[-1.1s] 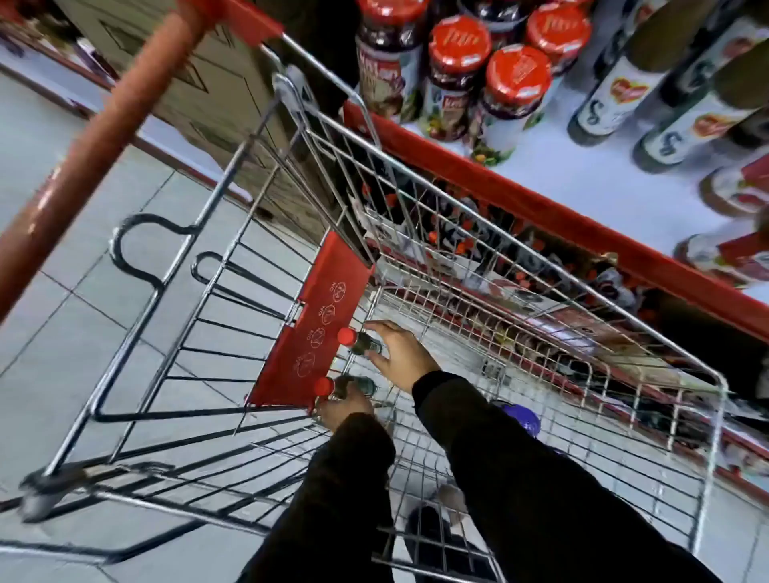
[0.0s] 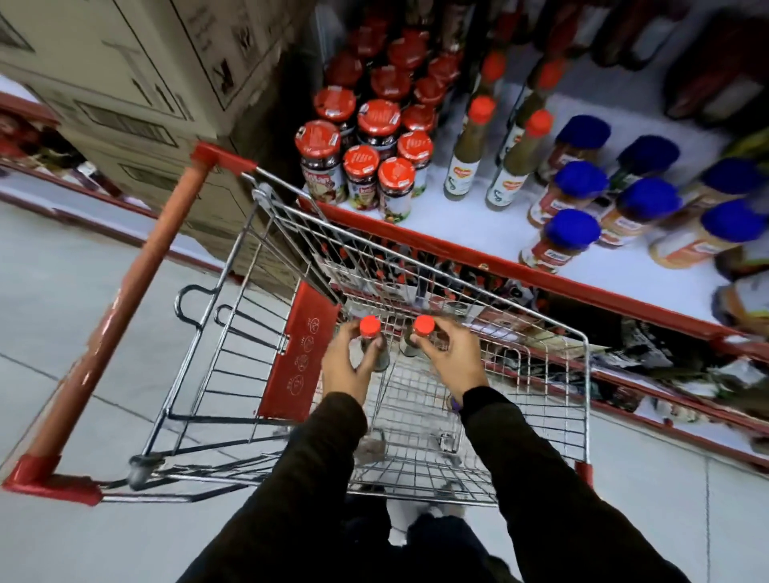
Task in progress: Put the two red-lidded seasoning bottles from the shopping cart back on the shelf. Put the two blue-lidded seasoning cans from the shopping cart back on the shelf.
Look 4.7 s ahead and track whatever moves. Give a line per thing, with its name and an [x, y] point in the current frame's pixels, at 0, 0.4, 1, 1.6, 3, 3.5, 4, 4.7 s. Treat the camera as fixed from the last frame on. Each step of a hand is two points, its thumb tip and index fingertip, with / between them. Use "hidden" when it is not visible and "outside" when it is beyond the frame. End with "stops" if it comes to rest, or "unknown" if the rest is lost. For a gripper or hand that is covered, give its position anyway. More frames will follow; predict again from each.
red-capped green sauce bottle: [374, 345] [419, 256] [454, 198] stops
red-capped green sauce bottle: [417, 337] [472, 269] [503, 211] stops
blue-lidded jar with dark label: [465, 402] [465, 402] [465, 402] [465, 402] [463, 396] [502, 379] [653, 309] [656, 264]
blue-lidded jar with orange label: hidden [502, 431] [502, 431] [502, 431] [505, 415] [574, 400] [752, 322] [730, 284]
left hand: [380, 339]/[368, 326] [431, 246]/[417, 222] [469, 184]/[463, 165] [458, 246]/[447, 213] [469, 417]/[457, 387] [503, 402]/[481, 367] [658, 326]/[621, 289] [657, 285]/[631, 250]
right hand: [411, 336]/[420, 320] [471, 258]/[482, 251] [507, 192]/[520, 186] [501, 265]/[516, 243] [488, 425]/[502, 409] [545, 410]/[567, 385] [704, 326]/[734, 313] [699, 298]/[747, 271]

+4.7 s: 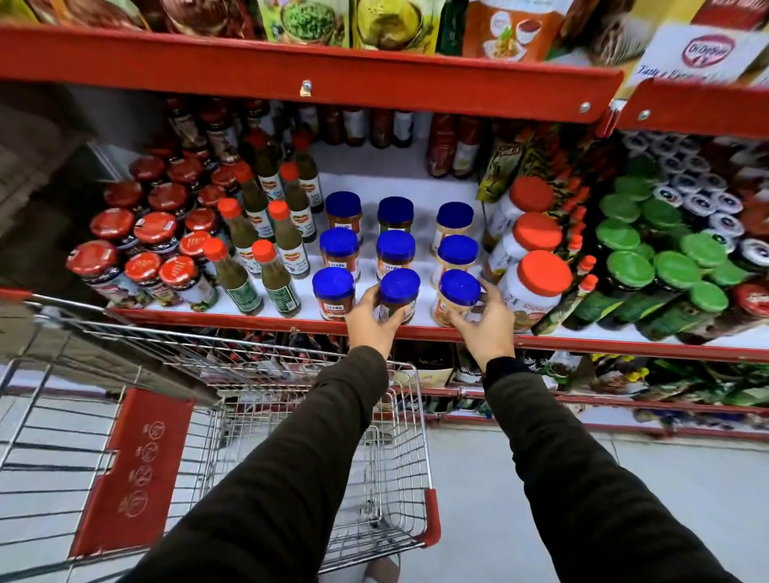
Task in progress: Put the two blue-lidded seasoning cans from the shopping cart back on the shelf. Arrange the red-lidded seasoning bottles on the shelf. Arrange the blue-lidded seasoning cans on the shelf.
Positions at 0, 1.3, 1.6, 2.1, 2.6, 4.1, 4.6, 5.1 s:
left hand: [407, 312]/[387, 288] [224, 277]/[223, 260] [226, 273]/[205, 266] [217, 275]/[215, 260] [217, 275]/[214, 247] [341, 299]/[355, 289] unknown
right hand: [446, 313]/[476, 283] [250, 267]/[265, 260] [256, 271]/[265, 257] [256, 271]/[263, 256] [256, 275]/[263, 263] [405, 273]/[418, 265] unknown

